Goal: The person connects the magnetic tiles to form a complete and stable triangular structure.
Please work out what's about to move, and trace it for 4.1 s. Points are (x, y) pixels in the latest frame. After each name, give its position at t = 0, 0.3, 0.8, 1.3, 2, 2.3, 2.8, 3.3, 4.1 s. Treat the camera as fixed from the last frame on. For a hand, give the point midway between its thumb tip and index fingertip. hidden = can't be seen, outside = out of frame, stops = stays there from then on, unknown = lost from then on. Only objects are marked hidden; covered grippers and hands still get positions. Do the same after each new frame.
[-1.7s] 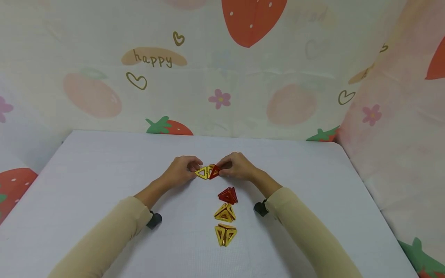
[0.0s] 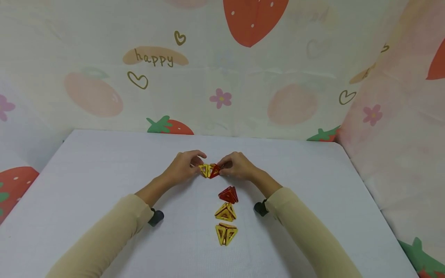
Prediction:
red and yellow triangular magnetic tile: (204, 171) (205, 170) (208, 170) (209, 171) (209, 170) (209, 170) (208, 173) (208, 180) (208, 188)
red and yellow magnetic tile assembly: (214, 171) (214, 170) (213, 171) (213, 171) (213, 171) (213, 171) (212, 174) (211, 180) (210, 189)
left hand: (203, 162) (204, 161) (209, 161) (210, 162) (211, 167) (211, 167) (209, 169) (209, 175) (209, 185)
right hand: (216, 167) (216, 167) (216, 168) (216, 168) (216, 168) (216, 168) (214, 170) (214, 176) (212, 184)

